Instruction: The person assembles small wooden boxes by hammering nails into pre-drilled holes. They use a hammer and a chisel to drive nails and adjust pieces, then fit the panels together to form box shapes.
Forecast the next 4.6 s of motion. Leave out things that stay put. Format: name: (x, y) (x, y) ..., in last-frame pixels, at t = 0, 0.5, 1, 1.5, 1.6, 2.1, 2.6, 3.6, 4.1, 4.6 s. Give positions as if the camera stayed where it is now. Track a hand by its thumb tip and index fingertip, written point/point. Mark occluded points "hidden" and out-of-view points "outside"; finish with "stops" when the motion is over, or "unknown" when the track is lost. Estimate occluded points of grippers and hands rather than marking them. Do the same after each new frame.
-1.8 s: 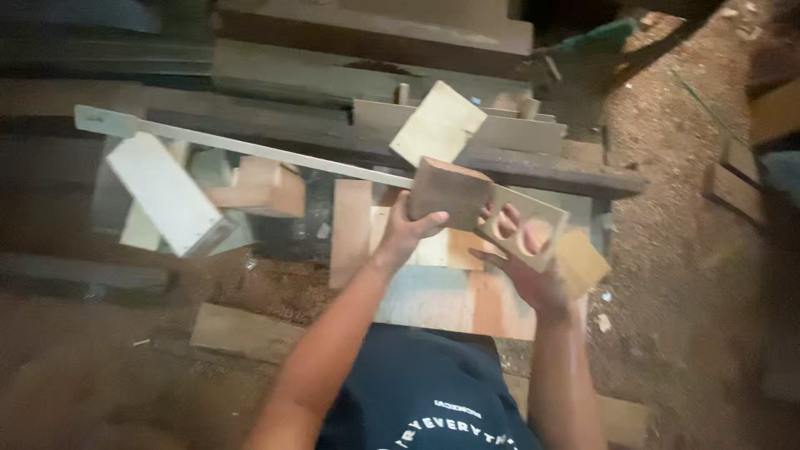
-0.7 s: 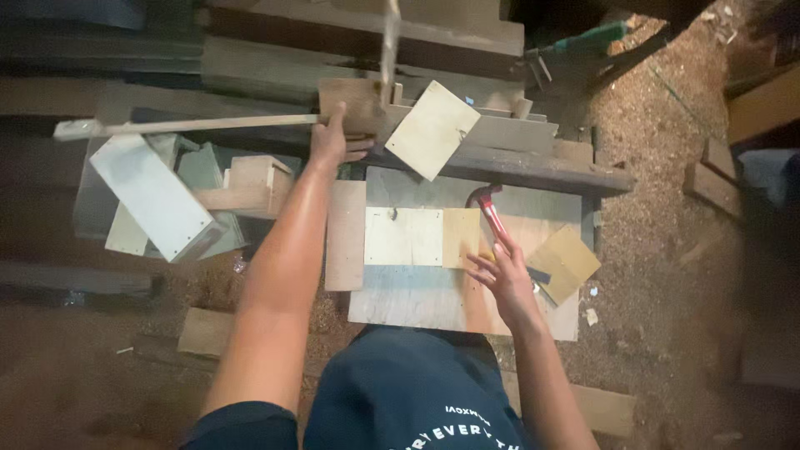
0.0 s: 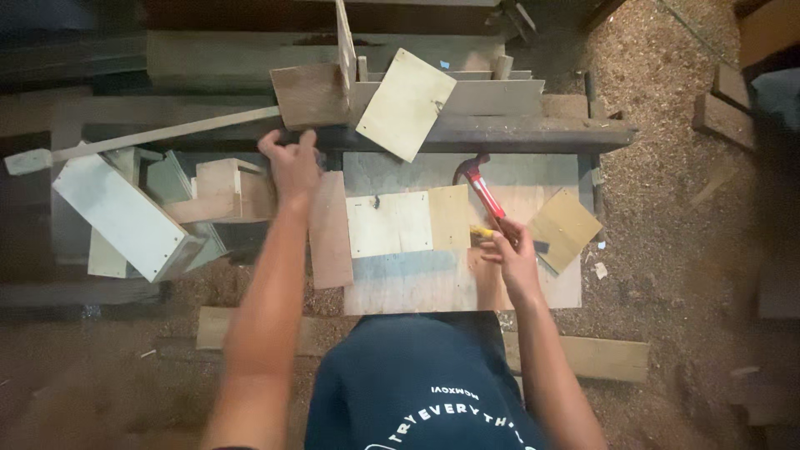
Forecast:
partly built wooden box with white and tan panels: (390, 224) (389, 219) (412, 225) (400, 169) (397, 161) (400, 174) (456, 219) (384, 241) (377, 229) (384, 225)
left hand: (311, 135)/(280, 133) (397, 262)/(382, 190) (404, 266)/(404, 194) (373, 163)/(404, 176) (360, 155)/(402, 156) (363, 159)/(412, 154) (437, 257)/(466, 172) (379, 235)/(411, 218) (356, 190)/(333, 178) (357, 190)/(335, 180)
right hand: (496, 236)/(501, 222) (490, 230)/(503, 214) (508, 224)/(490, 213) (452, 222)/(447, 199) (435, 222)/(441, 194) (449, 255)/(449, 237) (560, 235)/(526, 217) (442, 269)/(456, 284) (393, 244)/(403, 226) (364, 236)/(376, 208)

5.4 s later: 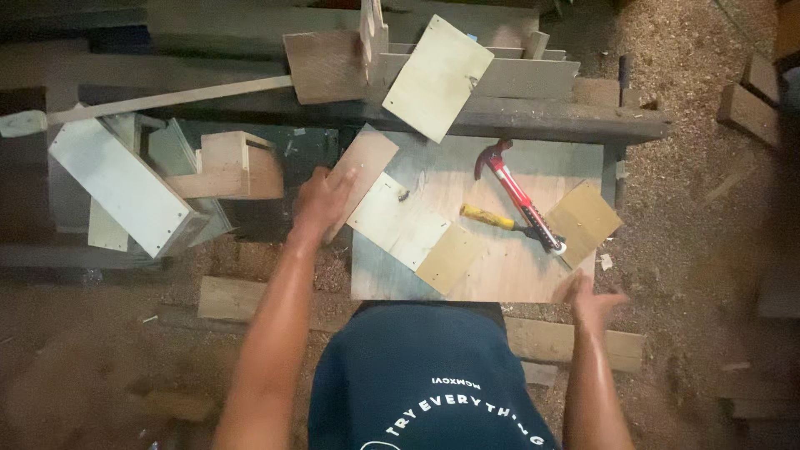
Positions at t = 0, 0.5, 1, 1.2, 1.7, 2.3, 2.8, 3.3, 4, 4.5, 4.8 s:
partly built wooden box with white and tan panels: (395, 219) (394, 217) (402, 217) (396, 211) (410, 212) (392, 215) (399, 223) (393, 235) stops
cream plywood panel: (438, 77) (438, 77) (438, 77) (438, 77) (438, 77) (438, 77) (438, 77) (433, 84) (394, 239) (401, 240) (403, 241)
large plywood work board: (476, 220) (447, 220) (449, 217) (448, 214) (448, 213) (456, 214) (452, 221) stops
left hand: (352, 172)/(327, 175) (347, 175)/(324, 180) (421, 188)/(404, 159) (420, 185)/(404, 161) (423, 190)/(412, 163) (364, 229)/(310, 210) (355, 242)/(306, 236) (333, 279)/(309, 258) (360, 235)/(346, 224) (367, 231)/(355, 218) (365, 231)/(355, 220)
right hand: (577, 278)/(608, 285) (546, 278)/(567, 283) (547, 273)/(562, 277) (545, 273)/(560, 277) (546, 267)/(557, 270) (561, 231)/(570, 227) (566, 235)/(583, 225) (437, 126)/(438, 130) (420, 275)/(420, 260) (419, 268)/(436, 222) (423, 272)/(438, 222)

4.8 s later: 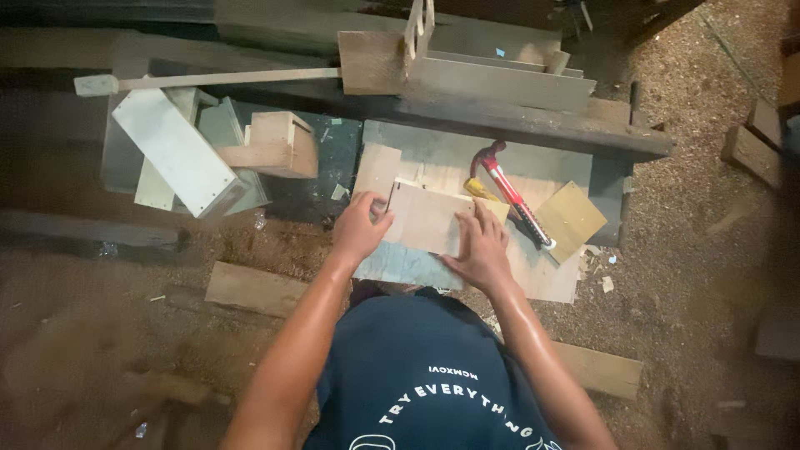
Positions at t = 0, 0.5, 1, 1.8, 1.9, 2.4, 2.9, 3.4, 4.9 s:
partly built wooden box with white and tan panels: (420, 212) (420, 212) (420, 212) (420, 212) (420, 212) (420, 212) (423, 217) (431, 195) (380, 178)
cream plywood panel: (429, 219) (426, 216) (424, 217) (424, 225) (430, 219) (461, 177) (511, 203) (518, 198) (440, 176)
left hand: (391, 214)/(382, 203) (392, 216)/(382, 206) (388, 214)/(380, 204) (410, 246)/(390, 193) (401, 226)/(388, 196) (364, 213)/(356, 199) (373, 202)/(354, 196) (374, 202)/(358, 185) (355, 188)/(344, 176)
right hand: (440, 259)/(459, 213) (437, 257)/(460, 211) (437, 258)/(459, 212) (453, 260)/(466, 218) (468, 247)/(479, 212) (486, 206)/(487, 198) (533, 230)/(531, 222) (544, 224)/(532, 206) (464, 188)/(521, 162)

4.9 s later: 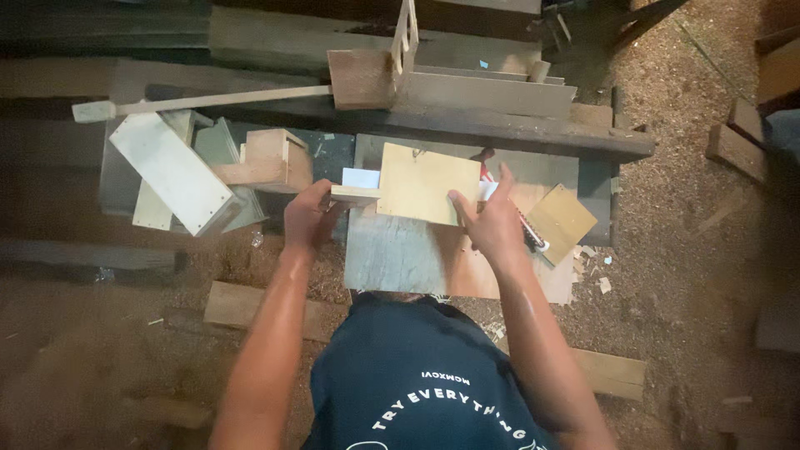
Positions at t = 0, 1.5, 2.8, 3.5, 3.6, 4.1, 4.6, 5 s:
partly built wooden box with white and tan panels: (372, 190) (413, 239) (413, 239) (413, 239) (413, 239) (402, 236) (402, 231) (407, 178)
cream plywood panel: (429, 185) (390, 230) (384, 230) (417, 211) (442, 209) (501, 152) (501, 160) (501, 160)
small tan plywood panel: (560, 222) (560, 222) (616, 208) (563, 197) (567, 204) stops
left hand: (348, 200)/(337, 189) (341, 233)/(341, 228) (359, 236)/(348, 242) (384, 226)/(385, 222) (406, 226)/(408, 223) (391, 272)/(386, 249) (369, 252)/(371, 236) (368, 216)/(381, 202)
right hand: (453, 197)/(507, 170) (423, 242)/(430, 236) (608, 229)/(634, 231) (543, 220)/(548, 209) (501, 224)/(497, 216) (517, 173)/(512, 169) (533, 209)/(537, 198) (482, 229)/(480, 204)

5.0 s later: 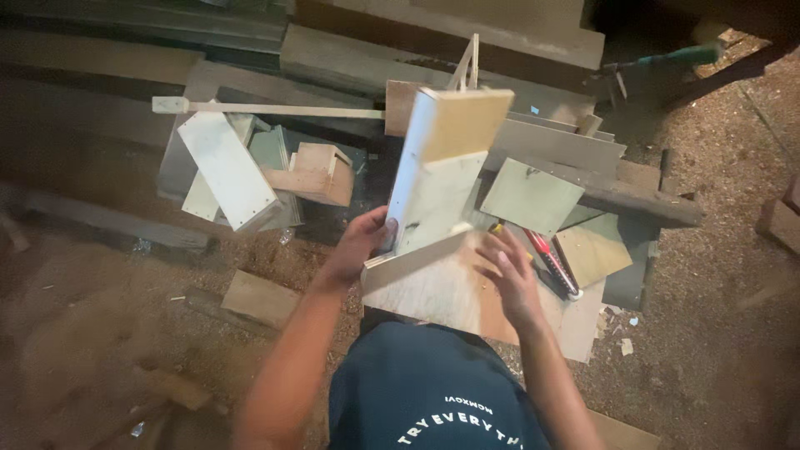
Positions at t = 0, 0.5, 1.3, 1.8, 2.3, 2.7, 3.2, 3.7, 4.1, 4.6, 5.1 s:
long wooden stick with block and three-hole panel: (400, 109) (400, 109) (400, 109) (400, 109) (400, 109) (400, 109) (400, 109) (400, 109) (400, 109) (420, 107) (499, 136)
partly built wooden box with white and tan panels: (438, 194) (436, 193) (426, 218) (424, 218) (416, 237) (425, 230) (424, 225) (417, 245) stops
left hand: (395, 224)/(409, 213) (391, 209)/(422, 201) (387, 186)/(398, 182) (387, 186)/(393, 212) (419, 216)/(408, 215) (448, 219)/(431, 207) (413, 263)/(448, 208) (427, 225)/(430, 184) (322, 100)/(329, 118) (320, 102)/(317, 117) (496, 116)/(497, 98)
right hand: (503, 255)/(505, 230) (486, 259)/(480, 244) (478, 281)/(473, 264) (471, 282)/(466, 270) (485, 275)/(476, 273) (521, 257)/(528, 243) (530, 246)/(538, 238) (536, 248)/(548, 230) (506, 267)/(516, 253) (520, 266)/(524, 257) (517, 202)/(548, 168)

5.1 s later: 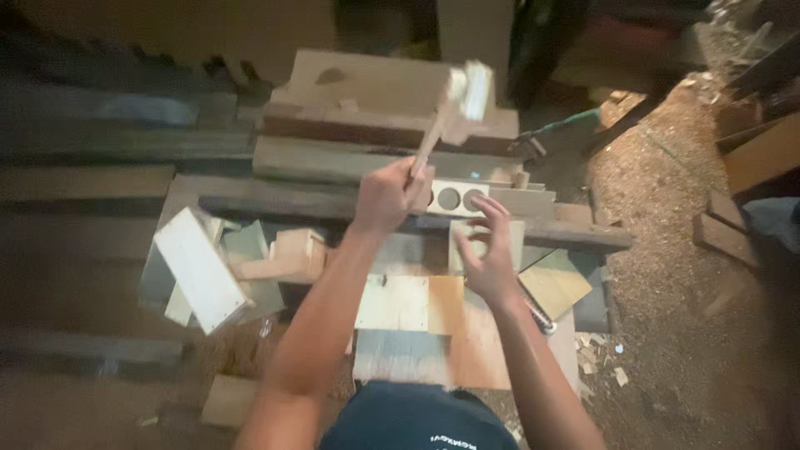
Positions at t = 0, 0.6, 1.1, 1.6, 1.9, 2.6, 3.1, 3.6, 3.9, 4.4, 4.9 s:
long wooden stick with block and three-hole panel: (420, 181) (452, 201) (433, 206) (508, 229) (510, 267) (437, 222) (434, 237) (476, 220) (478, 219) (481, 214) (474, 217)
left hand: (421, 165)/(421, 151) (438, 195)/(441, 182) (430, 209)/(425, 194) (519, 252)/(504, 238) (534, 275)/(526, 240) (421, 106)/(415, 133) (421, 125)/(423, 145) (484, 258)/(477, 259) (492, 267)/(485, 258) (500, 256)/(488, 264) (477, 239)/(471, 238)
right hand: (457, 234)/(475, 201) (434, 212)/(431, 183) (429, 234)/(433, 193) (465, 238)/(468, 227) (450, 247)/(449, 231) (433, 267)/(449, 226) (428, 288)/(452, 236) (477, 243)/(486, 200) (480, 250)/(485, 206) (474, 245)/(486, 201) (472, 238)/(486, 219)

